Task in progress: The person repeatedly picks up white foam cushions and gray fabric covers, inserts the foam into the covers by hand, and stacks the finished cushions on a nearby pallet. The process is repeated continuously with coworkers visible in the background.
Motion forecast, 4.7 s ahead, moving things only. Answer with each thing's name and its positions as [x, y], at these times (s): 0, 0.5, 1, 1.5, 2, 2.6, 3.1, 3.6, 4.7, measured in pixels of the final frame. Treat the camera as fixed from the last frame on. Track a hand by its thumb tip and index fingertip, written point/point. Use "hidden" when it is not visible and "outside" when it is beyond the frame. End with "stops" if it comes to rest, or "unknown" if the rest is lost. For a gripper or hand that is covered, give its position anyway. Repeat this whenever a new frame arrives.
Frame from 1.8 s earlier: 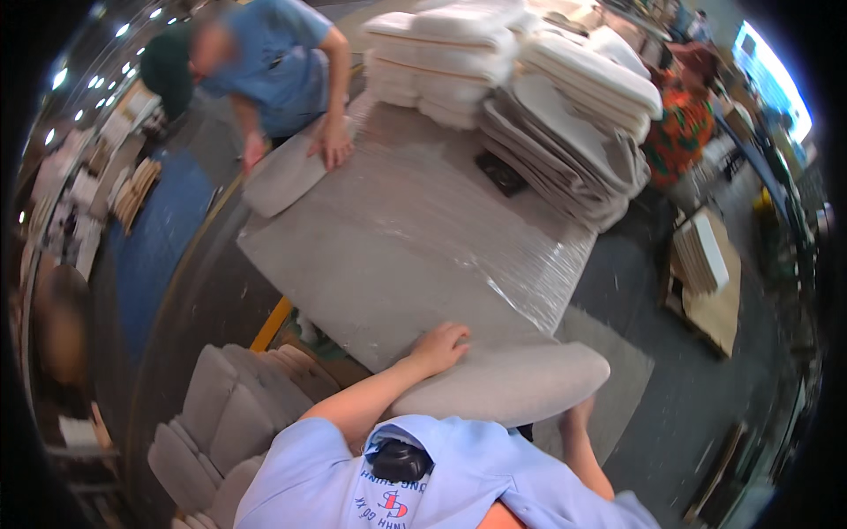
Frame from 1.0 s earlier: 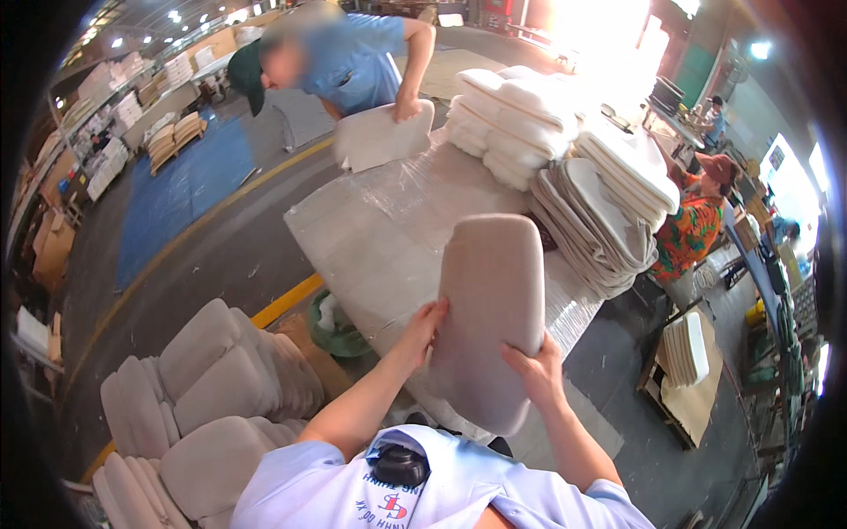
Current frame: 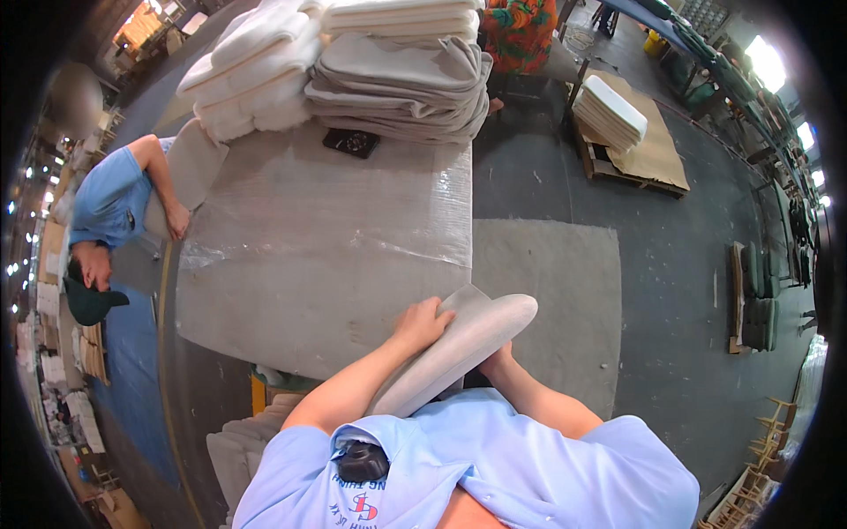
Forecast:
gray covered cushion: [453, 348] [465, 356] [447, 347] [449, 355] [442, 352] [381, 334] [404, 324] [400, 314] outside
left hand: [450, 309]/[439, 312] [457, 300]/[445, 306] [420, 355]/[435, 345] [426, 348]/[437, 339] [362, 388]/[367, 374] [350, 398]/[324, 373] [364, 385]/[341, 363] [385, 389]/[359, 377] outside
right hand: [492, 315]/[478, 312] [468, 325]/[452, 322] [535, 292]/[523, 291] [507, 277]/[503, 291] [521, 278]/[503, 291] [464, 233]/[456, 248] [492, 217]/[477, 222] [462, 228]/[447, 204] outside/[197, 527]

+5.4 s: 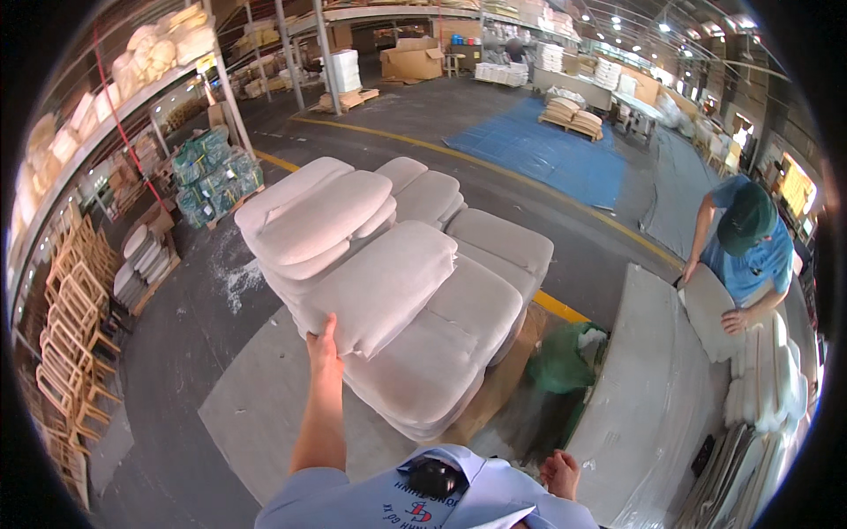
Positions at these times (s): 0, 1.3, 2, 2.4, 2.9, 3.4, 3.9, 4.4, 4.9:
gray covered cushion: [380, 287] hidden hidden hidden hidden [484, 313] stops
white foam cushion: hidden hidden hidden hidden hidden [647, 489] [604, 483] [606, 485] [627, 491]
left hand: [331, 310]/[320, 313] [540, 401]/[545, 398] [626, 474]/[630, 469] [602, 467]/[604, 458] [651, 467]/[650, 464] [623, 418]/[619, 431] [551, 432]/[540, 434] [572, 416]/[563, 430] [579, 421]/[579, 434]
right hand: [558, 452]/[555, 451] [586, 508]/[581, 504] unknown

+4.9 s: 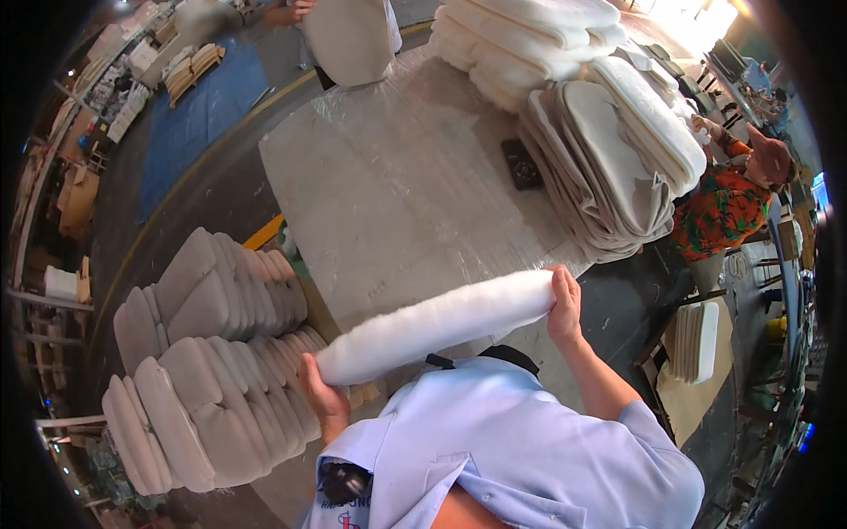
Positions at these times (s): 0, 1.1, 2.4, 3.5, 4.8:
white foam cushion: [437, 327] [447, 336] [368, 355] stops
gray fabric cover: [611, 152] [607, 144] [445, 202] [449, 268] [459, 286]
left hand: [303, 355]/[326, 351] [419, 375]/[407, 347] [382, 277]/[401, 261] [392, 320]/[389, 309] [417, 358]/[433, 296]
right hand: [551, 268]/[535, 277] [594, 163]/[605, 157] [580, 158]/[568, 134] [507, 244]/[506, 231] [512, 221]/[507, 214]

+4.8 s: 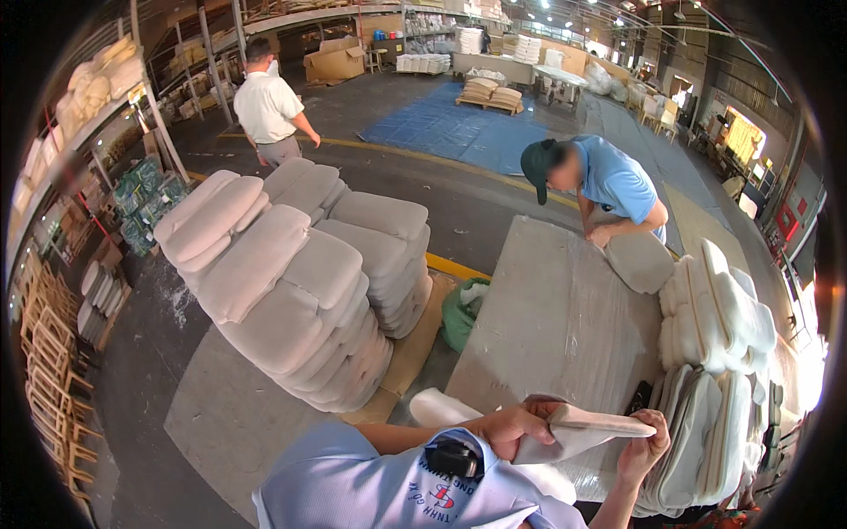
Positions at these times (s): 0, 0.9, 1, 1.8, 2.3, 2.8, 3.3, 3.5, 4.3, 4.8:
gray fabric cover: [582, 432] [587, 440] [591, 445] [574, 458] [561, 442] [559, 446] [543, 434] [543, 438] [539, 432] [497, 429]
left hand: [545, 443]/[581, 422] [540, 476]/[573, 480] [534, 482]/[567, 489] [532, 406]/[549, 411] [509, 399]/[514, 404] [494, 409]/[504, 409] [476, 415]/[490, 416] [473, 412]/[488, 414] [465, 407]/[477, 410] [409, 392]/[424, 397]
right hand: [636, 424]/[638, 419] [633, 413]/[634, 407] [641, 412]/[640, 410] [568, 396]/[564, 400] [523, 416]/[515, 420] [521, 408]/[509, 416] [494, 399]/[504, 401] [494, 392]/[502, 401] [499, 402]/[502, 406] [446, 400]/[448, 401]

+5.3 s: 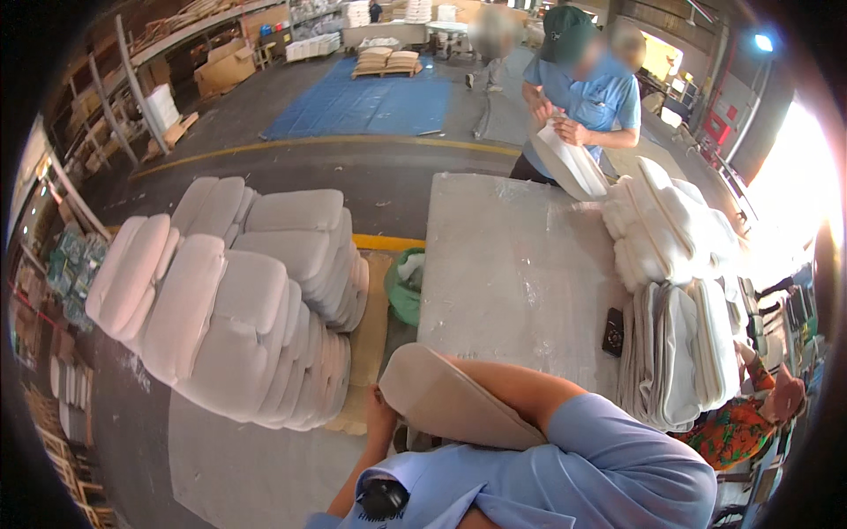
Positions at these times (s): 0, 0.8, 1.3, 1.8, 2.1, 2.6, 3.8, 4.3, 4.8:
gray fabric cover: [457, 401] [468, 403] [469, 399] [476, 408] [473, 413] [458, 404] [489, 389] [479, 387] [438, 396]
left hand: [388, 389]/[382, 381] [399, 409]/[398, 375] [401, 409]/[394, 365] [401, 406]/[401, 379] [399, 399]/[400, 377] [397, 395]/[401, 379] [404, 401]/[409, 387] [398, 391]/[401, 380] [389, 385]/[394, 380]
right hand: [396, 384]/[395, 389] [438, 361]/[432, 360] [460, 364]/[462, 354] [503, 368]/[488, 350] [505, 376]/[489, 350] [587, 404]/[567, 377] [587, 405]/[591, 397] [576, 416]/[579, 409] [518, 460]/[526, 451]

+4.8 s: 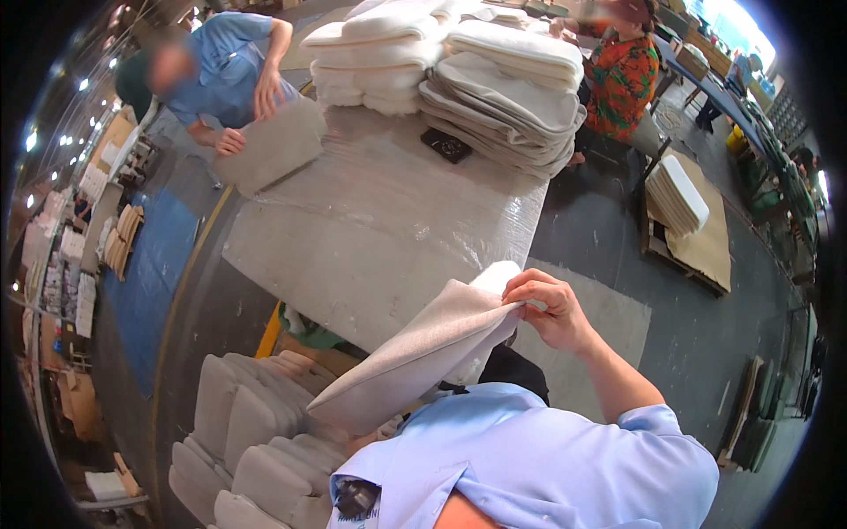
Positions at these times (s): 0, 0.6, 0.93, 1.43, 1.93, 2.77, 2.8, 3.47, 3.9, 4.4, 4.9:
gray fabric cover: [417, 357] [448, 350] [475, 337] [460, 350] [454, 372] [432, 344] [431, 344] [429, 348] [426, 345] stops
left hand: [397, 390]/[394, 383] [385, 315]/[386, 309] [458, 351]/[454, 335] [453, 384]/[452, 374] [451, 328]/[468, 318] [456, 301]/[475, 306] [454, 298]/[471, 305] [469, 326]/[460, 326] [482, 322]/[471, 322] [482, 331]/[479, 325] [484, 321]/[477, 316]
right hand: [514, 314]/[506, 304] [496, 322]/[492, 306] [535, 303]/[521, 304] [474, 327]/[442, 337] [500, 345]/[487, 353] [478, 322]/[481, 318] [478, 322]/[481, 317] [491, 330]/[474, 325] [474, 349]/[477, 346] [470, 344]/[480, 338] [474, 344]/[483, 336]

